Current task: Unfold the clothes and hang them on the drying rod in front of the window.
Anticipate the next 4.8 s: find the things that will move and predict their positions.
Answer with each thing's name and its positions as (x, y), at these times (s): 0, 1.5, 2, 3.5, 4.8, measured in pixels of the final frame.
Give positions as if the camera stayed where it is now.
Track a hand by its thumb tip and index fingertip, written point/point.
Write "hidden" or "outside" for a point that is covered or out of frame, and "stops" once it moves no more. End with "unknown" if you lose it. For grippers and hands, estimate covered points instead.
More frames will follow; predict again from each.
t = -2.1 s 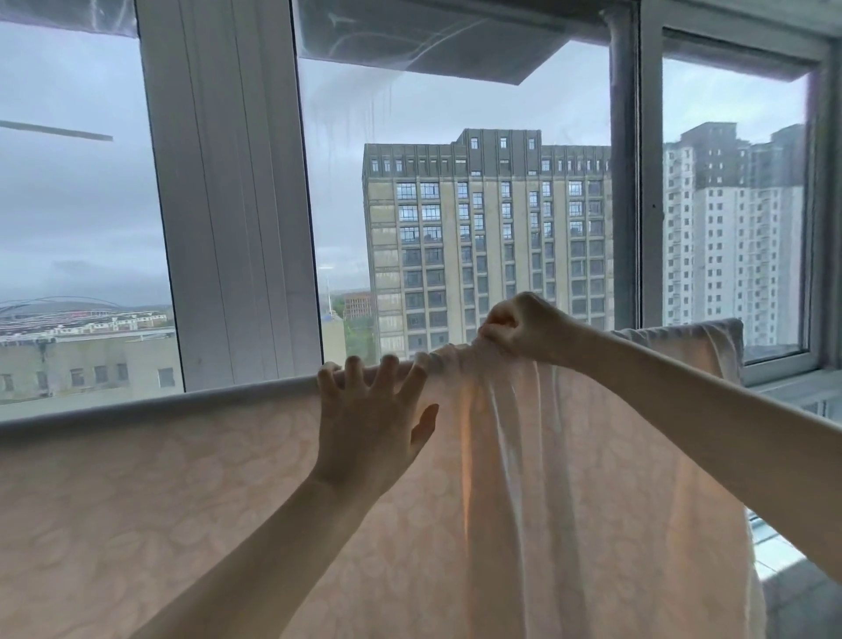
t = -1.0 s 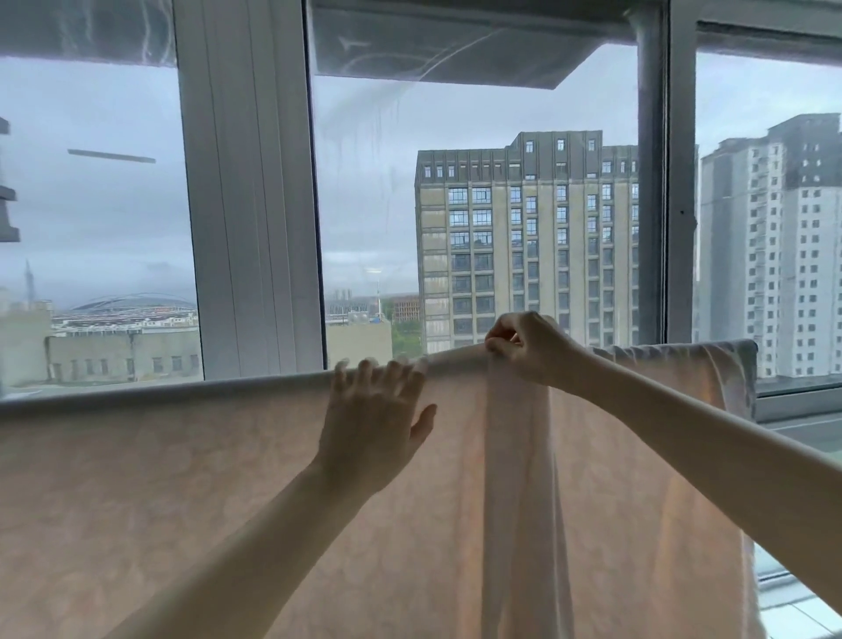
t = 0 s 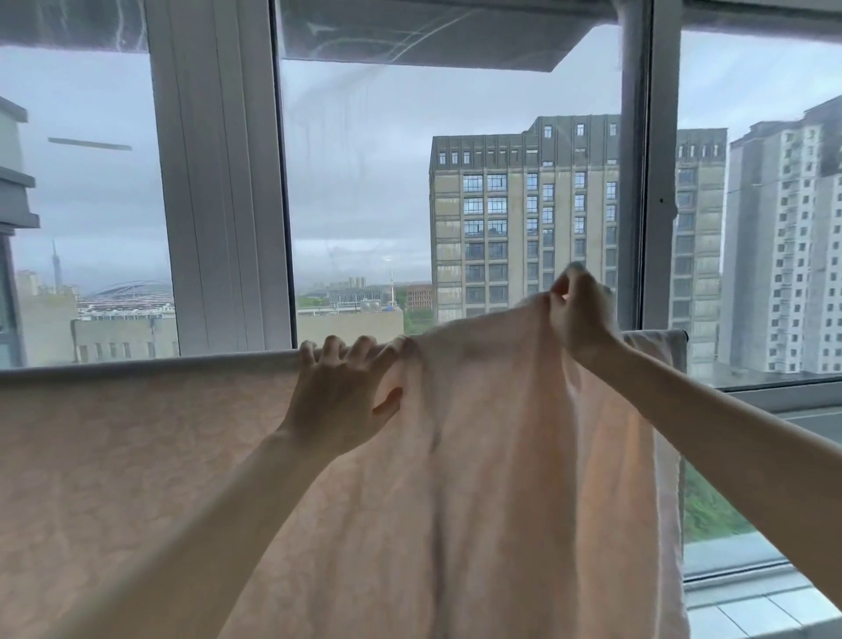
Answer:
pink leaf-patterned sheet: (375, 494) (395, 483) (441, 469) (476, 465) (475, 467)
left hand: (401, 391)/(396, 343) (435, 379)/(423, 337) (485, 386)/(473, 329) (518, 375)/(502, 331) (513, 374)/(497, 334)
right hand: (554, 291)/(552, 292) (487, 322)/(495, 331) (536, 344)/(530, 331) (576, 331)/(570, 334) (609, 320)/(617, 330)

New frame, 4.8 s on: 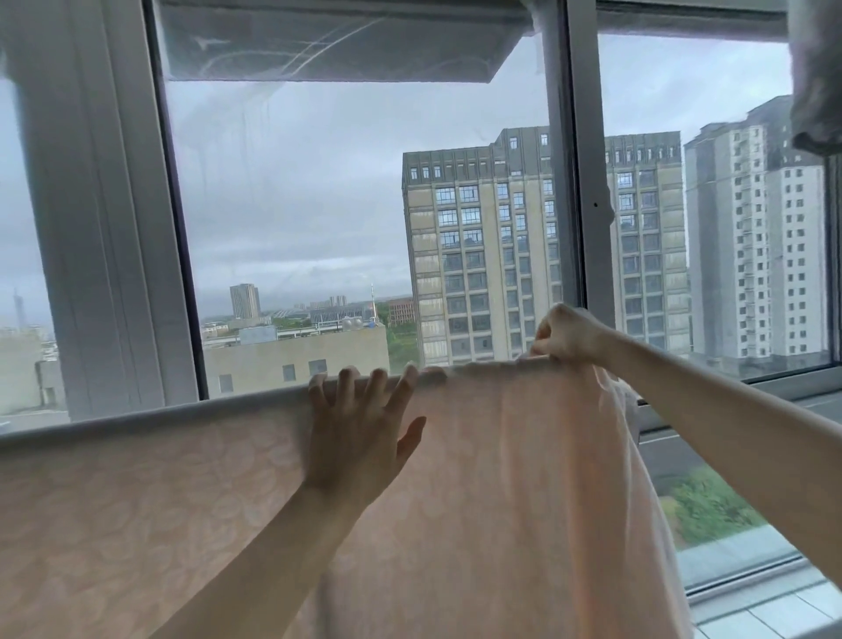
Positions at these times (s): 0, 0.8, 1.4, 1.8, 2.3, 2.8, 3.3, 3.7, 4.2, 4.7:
pink leaf-patterned sheet: (382, 534) (406, 534) (461, 527) (451, 528) (451, 519) (454, 517) (430, 534) (460, 537) outside outside
left hand: (418, 418)/(401, 370) (443, 412)/(416, 375) (506, 420)/(476, 367) (495, 419)/(470, 366) (490, 416)/(469, 362) (500, 415)/(484, 360) (464, 369)/(454, 371) (463, 339)/(462, 361) (424, 370)/(409, 371) (354, 403)/(333, 392)
right hand: (535, 341)/(543, 352) (545, 339)/(544, 346) (579, 357)/(577, 348) (624, 310)/(611, 315) (586, 362)/(585, 358) (573, 289)/(571, 295) (573, 349)/(569, 350) (561, 343)/(563, 346) (522, 346)/(520, 354) (449, 369)/(451, 365)

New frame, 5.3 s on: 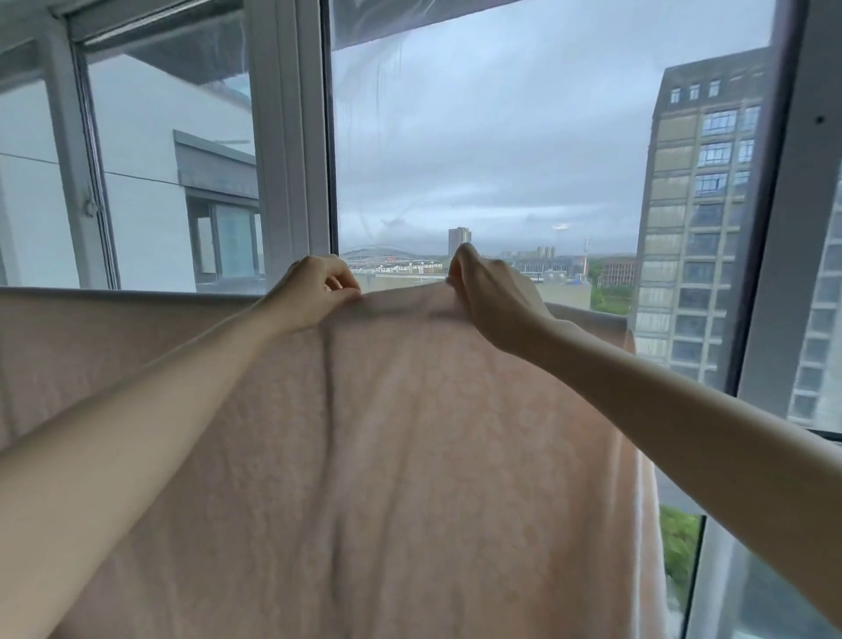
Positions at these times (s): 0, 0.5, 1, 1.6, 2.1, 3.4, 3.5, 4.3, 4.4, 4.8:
pink leaf-patterned sheet: (349, 468) (370, 450) (363, 435) (355, 413) (319, 398) (276, 382) (267, 383) (256, 389) (250, 387) (225, 385)
left hand: (361, 291)/(357, 292) (358, 286)/(363, 301) (306, 302)/(317, 301) (317, 285)/(325, 289) (293, 290)/(299, 293) (269, 283)/(275, 284) (259, 280)/(263, 282) (251, 287)/(251, 295) (245, 287)/(246, 298) (216, 292)/(222, 294)
right hand: (455, 271)/(463, 276) (482, 288)/(500, 303) (492, 296)/(496, 309) (466, 287)/(478, 303) (333, 288)/(340, 283) (354, 288)/(346, 289) (340, 287)/(333, 288) (339, 292)/(333, 299) (327, 289)/(320, 299) (237, 291)/(244, 288)

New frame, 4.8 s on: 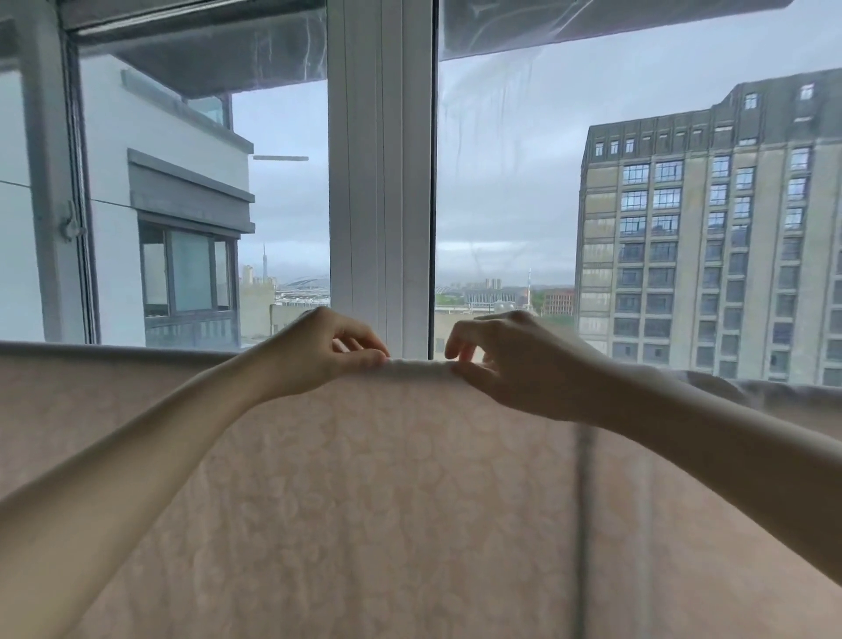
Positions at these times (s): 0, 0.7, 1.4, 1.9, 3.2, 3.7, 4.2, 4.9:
pink leaf-patterned sheet: (434, 507) (288, 489) (294, 481) (270, 476) (158, 466) (93, 467) (108, 446) (131, 430)
left hand: (386, 356)/(390, 358) (307, 327)/(305, 333) (275, 346)/(272, 357) (273, 329)/(266, 337) (136, 356)/(150, 349) (113, 341)/(106, 346) (126, 301)/(126, 304) (100, 296)/(103, 297)
right hand: (449, 357)/(445, 351) (388, 330)/(400, 335) (416, 349)/(411, 354) (355, 314)/(357, 314) (211, 361)/(219, 353) (175, 343)/(176, 346) (168, 300)/(176, 301) (202, 270)/(207, 273)

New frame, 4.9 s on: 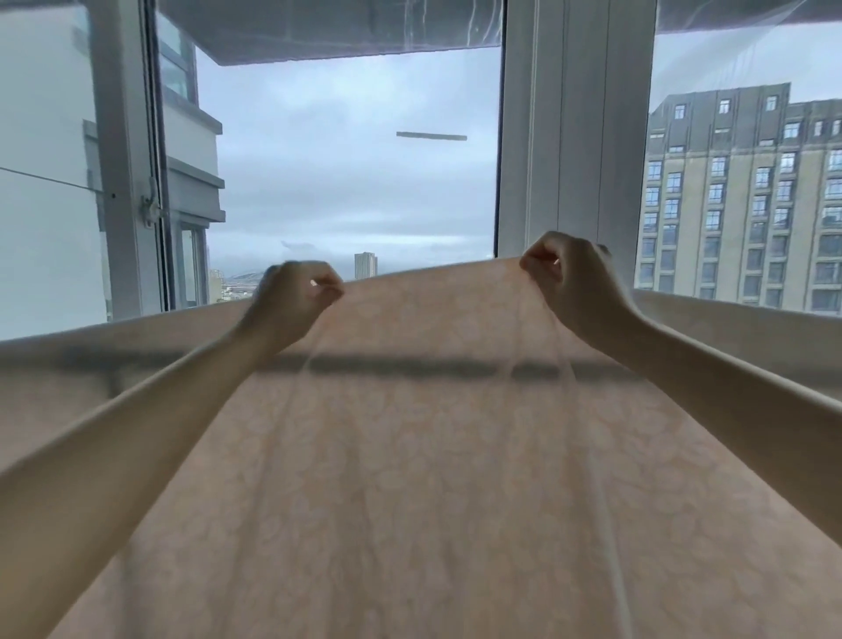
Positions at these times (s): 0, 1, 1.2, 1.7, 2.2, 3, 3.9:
pink leaf-patterned sheet: (434, 461) (422, 493) (417, 481) (412, 487) (299, 488) (176, 486) (204, 479)
left hand: (343, 293)/(345, 295) (334, 329)/(334, 332) (340, 313)/(341, 316) (326, 343)/(280, 361) (236, 357)/(258, 349) (140, 338)/(148, 344) (161, 354)/(157, 355)
right hand: (521, 262)/(519, 266) (485, 324)/(484, 325) (481, 305)/(483, 310) (447, 351)/(483, 366) (320, 366)/(326, 355) (260, 343)/(272, 345) (309, 344)/(298, 349)

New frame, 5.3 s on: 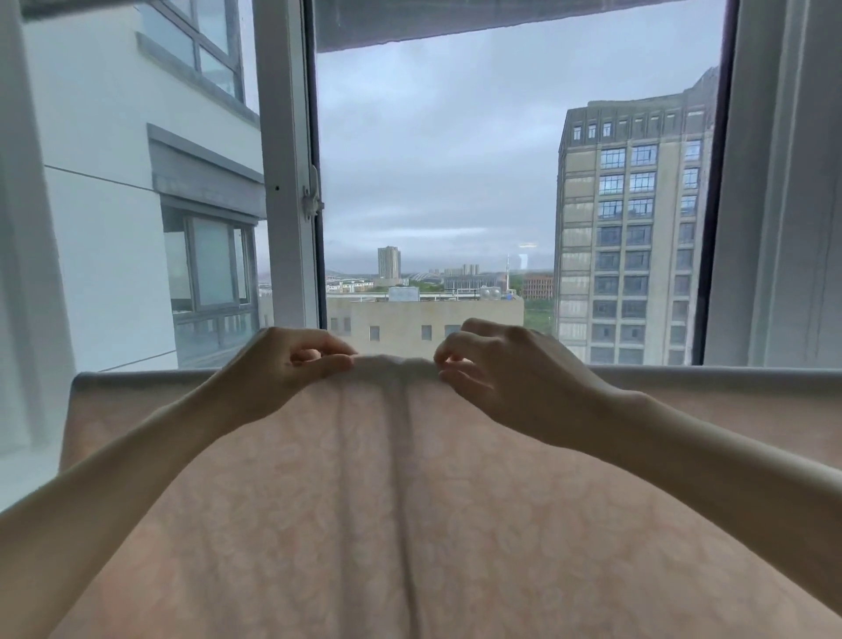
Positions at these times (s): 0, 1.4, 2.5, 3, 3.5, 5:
pink leaf-patterned sheet: (460, 507) (379, 511) (339, 517) (249, 554) (209, 550) (200, 533)
left hand: (353, 360)/(357, 362) (301, 355)/(294, 362) (239, 353)/(191, 368) (114, 388)/(122, 367) (61, 403)/(62, 414) (71, 352)/(81, 371)
right hand: (436, 370)/(437, 363) (425, 352)/(420, 355) (350, 342)/(360, 348) (203, 377)/(218, 369) (200, 363)/(207, 363) (166, 342)/(185, 340)

